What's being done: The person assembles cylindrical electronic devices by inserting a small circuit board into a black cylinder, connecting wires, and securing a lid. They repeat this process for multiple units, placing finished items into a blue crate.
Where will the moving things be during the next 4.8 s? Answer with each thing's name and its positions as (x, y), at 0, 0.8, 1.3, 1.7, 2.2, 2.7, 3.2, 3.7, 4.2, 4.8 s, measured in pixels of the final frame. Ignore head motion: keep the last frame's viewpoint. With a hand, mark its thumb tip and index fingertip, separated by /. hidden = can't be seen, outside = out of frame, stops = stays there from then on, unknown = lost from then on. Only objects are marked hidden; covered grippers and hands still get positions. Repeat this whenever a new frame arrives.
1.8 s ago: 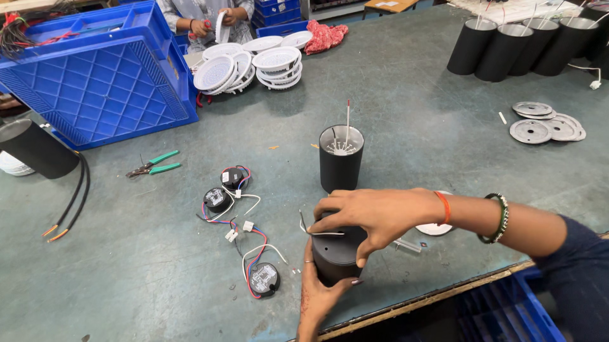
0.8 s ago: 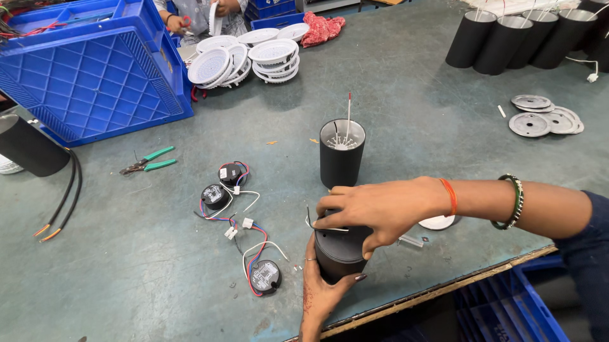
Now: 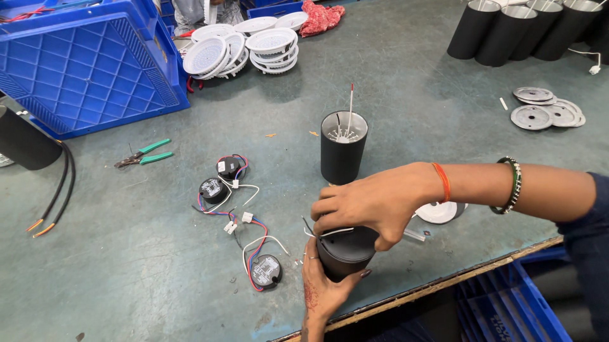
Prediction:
black cylinder housing with lid: (344, 256) (345, 256) (344, 256) (341, 254) (331, 253) (330, 254) (331, 252) (338, 258) (343, 258) (345, 260)
dark round lid: (348, 239) (348, 239) (347, 238) (344, 234) (333, 236) (330, 243) (329, 240) (338, 246) (344, 245) (345, 246)
clear plastic strip tool: (405, 233) (405, 233) (405, 233) (405, 233) (405, 233) (387, 220) (395, 182) (364, 238) (341, 241) (333, 244)
left hand: (366, 269)/(319, 230) (368, 270)/(320, 228) (366, 271)/(318, 226) (366, 270)/(319, 225) (352, 275)/(317, 234) (350, 275)/(299, 224) (346, 265)/(304, 216) (369, 266)/(307, 230) (377, 265)/(313, 227) (382, 271)/(310, 231)
right hand: (384, 246)/(322, 236) (380, 254)/(322, 232) (377, 251)/(321, 228) (364, 257)/(333, 217) (394, 209)/(377, 185) (390, 238)/(387, 215) (385, 194)/(366, 196) (363, 251)/(350, 237) (363, 254)/(356, 234) (360, 254)/(330, 227)

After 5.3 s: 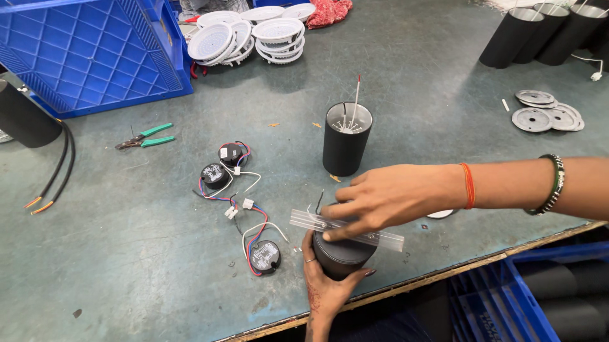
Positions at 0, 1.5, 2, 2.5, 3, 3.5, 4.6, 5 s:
black cylinder housing with lid: (343, 255) (335, 255) (337, 277) (339, 269) (341, 267) (333, 269) (328, 271) (338, 282)
dark round lid: (345, 237) (383, 235) (376, 243) (369, 250) (377, 249) (386, 247) hidden hidden
clear plastic strip tool: (346, 231) (405, 209) (427, 255) (429, 217) (465, 214) (468, 206) (468, 222) (446, 257)
left hand: (370, 269)/(310, 229) (324, 278)/(277, 238) (279, 271)/(295, 252) (283, 265)/(304, 252) (284, 270)/(290, 250) (278, 269)/(274, 245) (276, 264)/(274, 240) (292, 272)/(294, 259)
right hand: (364, 226)/(323, 232) (372, 258)/(368, 201) (396, 281)/(368, 259) (379, 247)/(356, 224) (402, 234)/(358, 211) (406, 228)/(358, 209) (408, 258)/(360, 221) (413, 293)/(364, 255)

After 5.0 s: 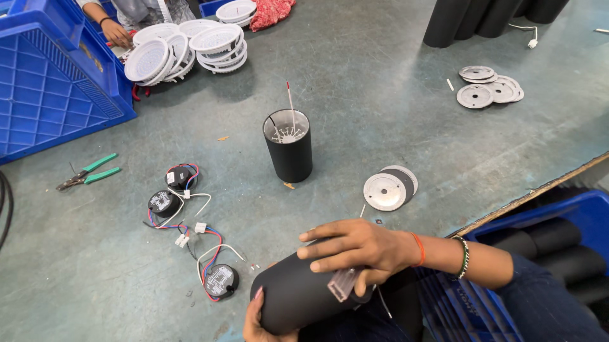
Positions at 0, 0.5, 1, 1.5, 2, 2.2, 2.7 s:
black cylinder housing with lid: (303, 290) (307, 272) (318, 266) (323, 264) (318, 249) (313, 248) (318, 247)
clear plastic strip tool: (349, 276) (350, 212) (356, 211) (349, 205) (320, 227) (299, 230) (302, 233)
left hand: (260, 286)/(267, 269) (281, 294)/(249, 258) (293, 285)/(257, 247) (308, 297)/(267, 264) (339, 268)/(292, 227) (337, 268)/(294, 233) (341, 267)/(291, 228)
right hand: (362, 296)/(315, 264) (355, 220)/(321, 225) (366, 220)/(329, 223) (356, 208)/(323, 216) (315, 241)/(304, 204) (307, 245)/(295, 218) (310, 247)/(302, 218)

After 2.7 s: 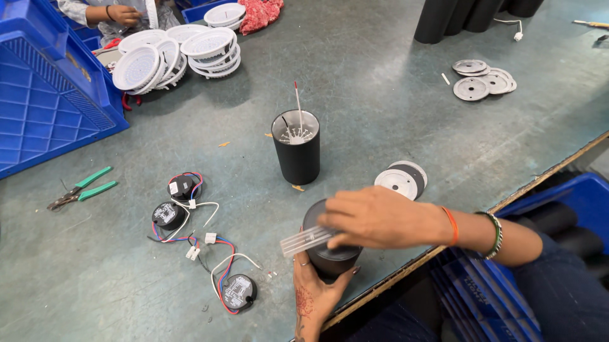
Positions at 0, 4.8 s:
black cylinder housing with lid: (332, 249) outside
clear plastic strip tool: (322, 235) (331, 187)
right hand: (331, 249)/(321, 219) outside

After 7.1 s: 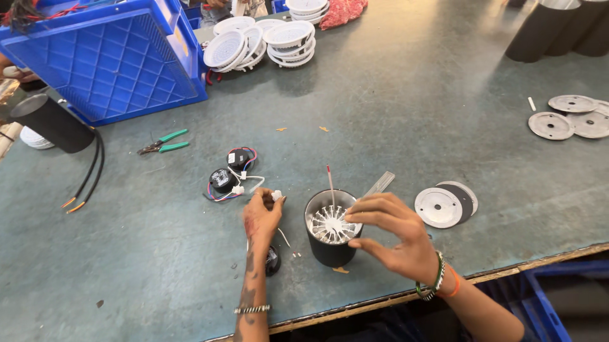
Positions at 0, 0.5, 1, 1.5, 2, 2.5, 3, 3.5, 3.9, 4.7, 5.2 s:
round black driver with wires: (271, 260) (285, 256) (285, 258) (288, 259) (290, 260) (289, 259) (289, 258) (290, 258) (293, 258) (285, 266) (293, 303)
left hand: (286, 193)/(275, 193) (279, 206)/(271, 183) (280, 222)/(286, 219) (294, 237)/(301, 234) (294, 230)/(302, 224) (290, 225)/(289, 216) (291, 223)/(299, 224) (295, 227)/(300, 228) (297, 230)/(303, 228) (293, 277)/(278, 252) (258, 304)/(293, 286)
right hand: (349, 246)/(348, 221) (327, 228)/(321, 218) (318, 229)/(313, 220) (312, 239)/(306, 232) (320, 212)/(323, 193) (327, 207)/(326, 198) (320, 220)/(315, 215) (316, 231)/(309, 221) (311, 229)/(305, 223) (346, 225)/(338, 217) (325, 299)/(319, 292)

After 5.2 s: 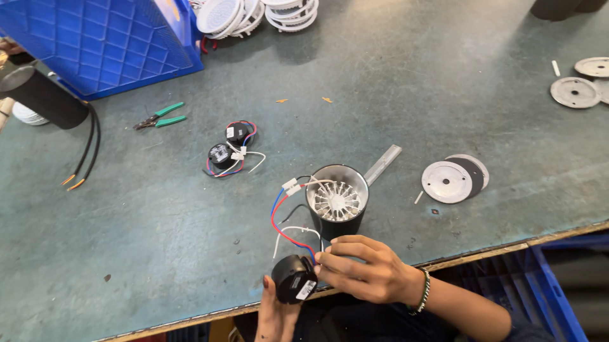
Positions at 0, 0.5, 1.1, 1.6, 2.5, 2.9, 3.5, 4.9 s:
round black driver with wires: (295, 279) (307, 292) (323, 288) (385, 268) (347, 184) (335, 198) stops
left hand: (261, 278)/(297, 260) (269, 292)/(303, 270) (338, 313)/(314, 262) (348, 264)/(336, 241) (299, 169)/(296, 165) (293, 170)/(296, 159) (307, 205)/(298, 170) (306, 180)/(307, 171)
right hand: (328, 274)/(322, 268) (330, 276)/(330, 269) (344, 306)/(334, 258) (371, 296)/(386, 235) (340, 212)/(347, 170) (333, 223)/(332, 186) (342, 217)/(343, 200) (341, 180)/(322, 151)

